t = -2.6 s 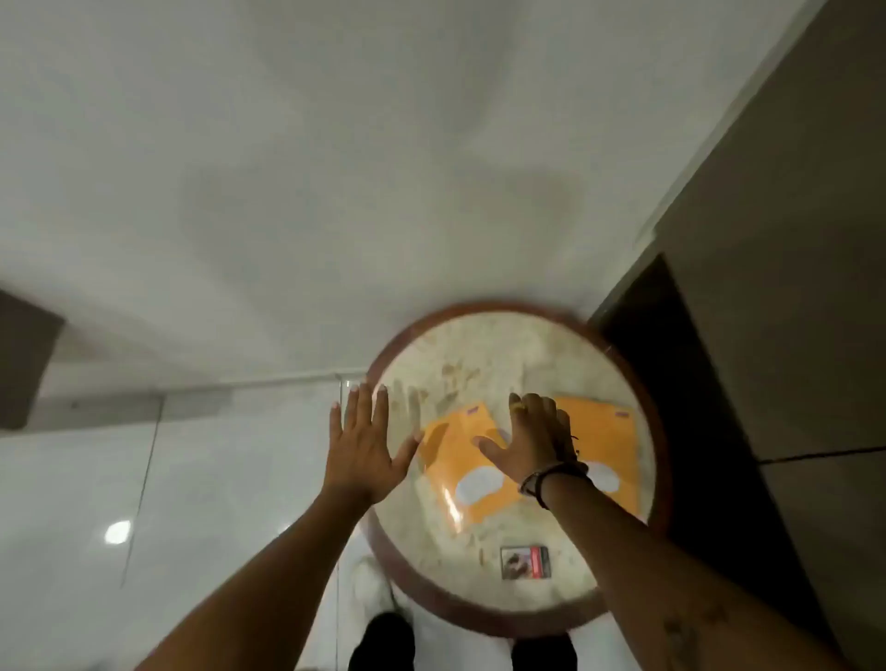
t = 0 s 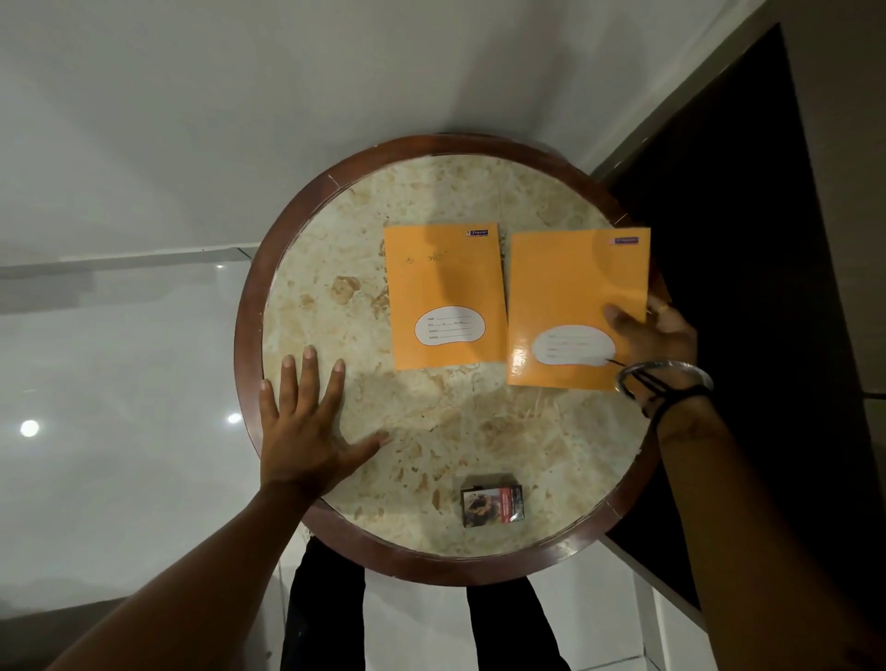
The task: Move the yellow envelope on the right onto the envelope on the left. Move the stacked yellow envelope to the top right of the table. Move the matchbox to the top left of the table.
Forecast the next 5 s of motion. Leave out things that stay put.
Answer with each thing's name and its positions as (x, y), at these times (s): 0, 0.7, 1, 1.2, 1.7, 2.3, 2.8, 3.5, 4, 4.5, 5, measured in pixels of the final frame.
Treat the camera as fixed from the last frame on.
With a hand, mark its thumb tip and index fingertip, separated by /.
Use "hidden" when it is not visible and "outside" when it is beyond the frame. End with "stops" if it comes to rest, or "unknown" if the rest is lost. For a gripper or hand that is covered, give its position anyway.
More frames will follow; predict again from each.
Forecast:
yellow envelope with white label: (577, 307) (445, 289) (447, 291) (446, 293) (477, 285) (530, 236) (542, 238) stops
small red and black matchbox: (491, 505) (491, 505) (491, 505) (491, 505) (491, 505) (491, 505) (491, 505) (491, 505) (452, 355) (436, 187) (431, 194)
left hand: (383, 429)/(331, 357) (384, 432)/(334, 363) (399, 310)/(372, 308) (412, 259)/(386, 281) (439, 285)/(412, 272) (502, 221)/(480, 242) (524, 226)/(493, 238) (387, 374)/(333, 318) stops
right hand: (611, 308)/(622, 296) (468, 278)/(491, 266) (473, 286)/(506, 278) (477, 269)/(502, 275) (508, 291)/(518, 262) (567, 225)/(569, 223) (575, 231)/(583, 224) (482, 545)/(490, 469) (424, 377)/(457, 378) (411, 190)/(456, 196) (399, 206)/(465, 219)

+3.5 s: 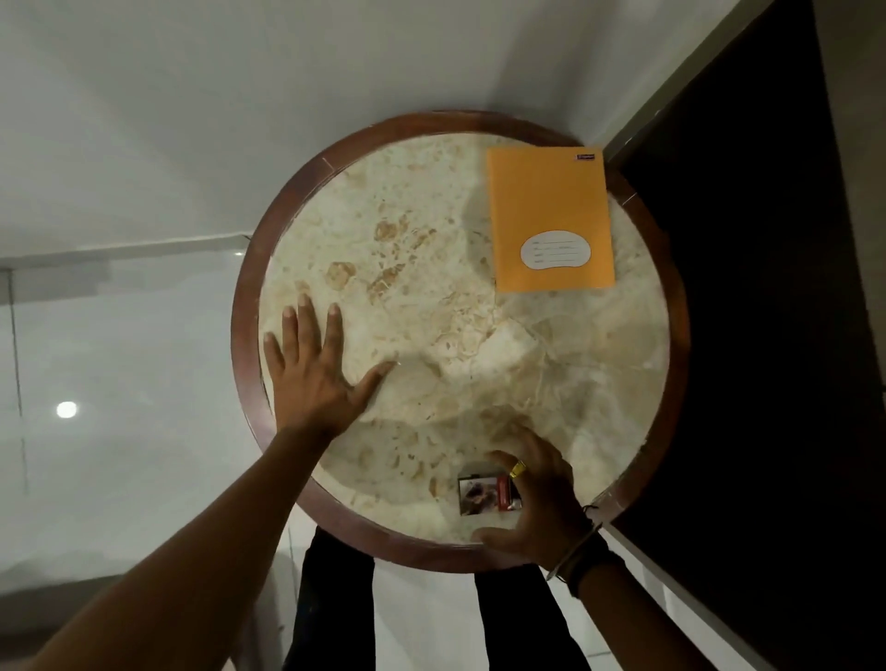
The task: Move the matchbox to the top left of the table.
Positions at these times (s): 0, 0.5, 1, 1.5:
small red and black matchbox: (490, 494) (447, 343) (433, 168) (427, 175)
right hand: (478, 534)/(488, 458) (418, 364)/(452, 365) (407, 171)/(455, 177) (393, 189)/(464, 201)

